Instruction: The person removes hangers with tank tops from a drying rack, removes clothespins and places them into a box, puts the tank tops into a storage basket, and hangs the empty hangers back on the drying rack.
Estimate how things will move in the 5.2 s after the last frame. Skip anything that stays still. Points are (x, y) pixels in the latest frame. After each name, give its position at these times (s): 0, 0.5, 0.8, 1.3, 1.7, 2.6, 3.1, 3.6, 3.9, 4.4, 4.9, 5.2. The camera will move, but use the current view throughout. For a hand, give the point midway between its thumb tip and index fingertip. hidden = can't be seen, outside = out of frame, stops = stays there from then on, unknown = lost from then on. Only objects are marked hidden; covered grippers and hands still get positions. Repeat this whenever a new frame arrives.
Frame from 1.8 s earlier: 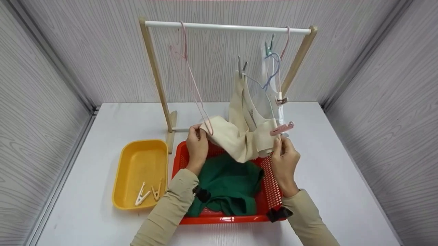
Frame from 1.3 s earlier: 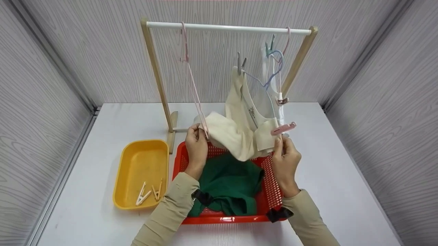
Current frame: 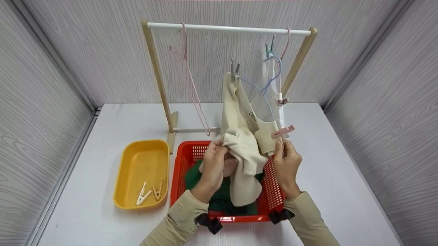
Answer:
blue wire hanger: (264, 91) (258, 98) (257, 98) (254, 103) (252, 109) (248, 124) (247, 129) (245, 134) (245, 138) (253, 129) (247, 137) (244, 139)
beige tank top: (242, 141) (241, 147) (240, 150) (242, 154) (244, 157) (243, 165) (241, 167) (240, 169) (237, 171) (237, 172) (236, 175) (238, 176)
gray clothespin: (234, 70) (231, 80) (229, 81) (219, 85) (214, 90) (202, 105) (195, 113) (188, 119) (179, 127) (185, 130) (191, 138) (195, 140)
pink clothespin: (283, 132) (280, 136) (280, 136) (284, 138) (288, 142) (290, 154) (292, 156) (293, 158) (295, 158) (299, 147) (292, 149) (289, 150)
left hand: (225, 140) (226, 162) (227, 169) (218, 178) (222, 167) (225, 148) (201, 134) (180, 127) (180, 128) (184, 136) (190, 143) (193, 144)
right hand: (274, 137) (272, 141) (272, 142) (278, 144) (282, 148) (283, 159) (285, 160) (285, 162) (287, 161) (292, 151) (289, 152) (287, 153)

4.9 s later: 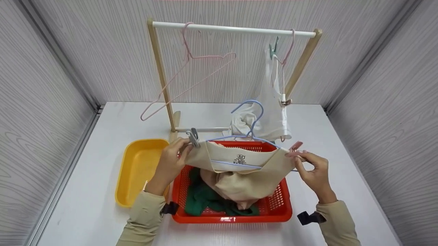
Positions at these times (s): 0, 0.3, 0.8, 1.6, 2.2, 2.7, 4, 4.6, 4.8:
gray clothespin: (194, 138) (198, 140) (198, 141) (196, 141) (192, 142) (187, 142) (166, 146) (159, 159) (161, 162)
left hand: (192, 142) (195, 144) (195, 141) (195, 140) (191, 139) (184, 136) (165, 142) (158, 157) (158, 161)

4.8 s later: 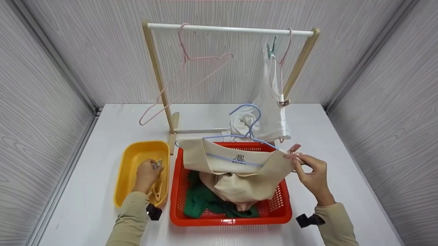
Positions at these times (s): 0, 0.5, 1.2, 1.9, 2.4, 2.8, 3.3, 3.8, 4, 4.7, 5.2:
blue wire hanger: (248, 137) (247, 138) (246, 137) (244, 138) (243, 137) (242, 137) (243, 136) (242, 137) stops
beige tank top: (237, 175) (237, 175) (237, 175) (236, 175) (236, 175) (237, 175) (243, 177) (230, 173) stops
gray clothespin: (157, 165) (161, 177) stops
left hand: (156, 163) (152, 169) (158, 162) (174, 138) (188, 139) (214, 145) (247, 157) (273, 158) (278, 154) (287, 145) (289, 147)

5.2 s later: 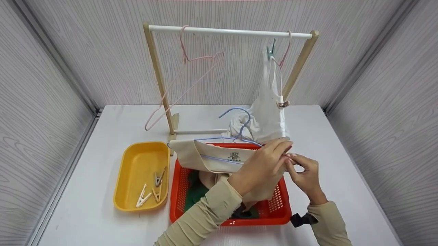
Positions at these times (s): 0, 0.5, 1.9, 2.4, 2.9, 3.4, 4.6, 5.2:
beige tank top: (227, 172) (226, 173) (226, 172) (240, 182) (240, 179) (238, 177) stops
pink clothespin: (287, 152) (287, 154) (284, 164) (269, 165) (251, 162) (234, 158) (192, 154) (172, 155)
left hand: (287, 148) (288, 150) (283, 159) (268, 158) (250, 157) (233, 153) (190, 150) (175, 148)

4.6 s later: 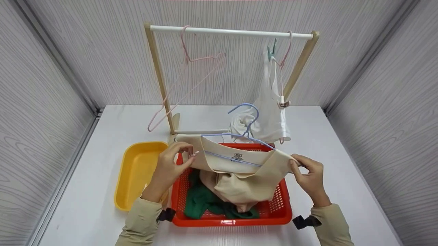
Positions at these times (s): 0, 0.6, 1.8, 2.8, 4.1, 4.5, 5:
blue wire hanger: (246, 136) (247, 136) (247, 137) (246, 137) (242, 140) (239, 143) (237, 142)
pink clothespin: (193, 154) (172, 155) (153, 170) hidden (144, 171) stops
left hand: (191, 150) (176, 148) (145, 162) (157, 154) (190, 140) (202, 143) (199, 142)

